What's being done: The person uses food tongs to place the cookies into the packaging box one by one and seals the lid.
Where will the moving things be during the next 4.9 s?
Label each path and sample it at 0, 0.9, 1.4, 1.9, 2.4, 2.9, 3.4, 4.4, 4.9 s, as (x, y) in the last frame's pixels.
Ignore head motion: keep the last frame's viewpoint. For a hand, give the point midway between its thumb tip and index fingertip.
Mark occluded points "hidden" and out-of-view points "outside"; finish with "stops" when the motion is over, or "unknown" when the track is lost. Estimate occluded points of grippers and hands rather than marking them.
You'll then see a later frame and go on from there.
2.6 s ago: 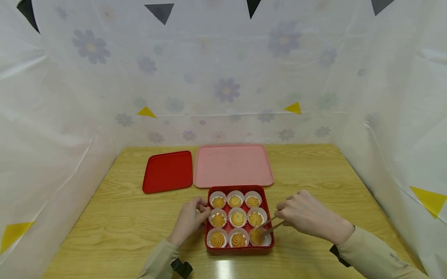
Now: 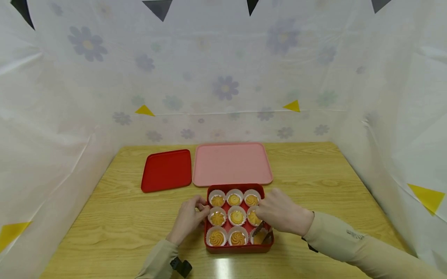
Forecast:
metal food tongs: (266, 227) (271, 220) (272, 221) (272, 221) (275, 223) (277, 222) (279, 191) (290, 176) (290, 178)
right hand: (268, 211) (282, 218) (281, 219) (279, 220) (281, 220) (285, 221) (281, 197) (291, 183) (291, 185)

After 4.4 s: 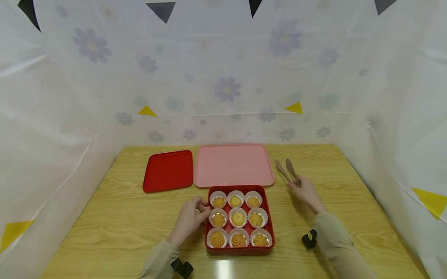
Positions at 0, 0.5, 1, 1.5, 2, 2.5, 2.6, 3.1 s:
left hand: (211, 209) (211, 209) (211, 209) (205, 201) (159, 173) (146, 178) (146, 180) unknown
right hand: (292, 185) (293, 187) (293, 188) (288, 176) (281, 174) (276, 176) (276, 177) unknown

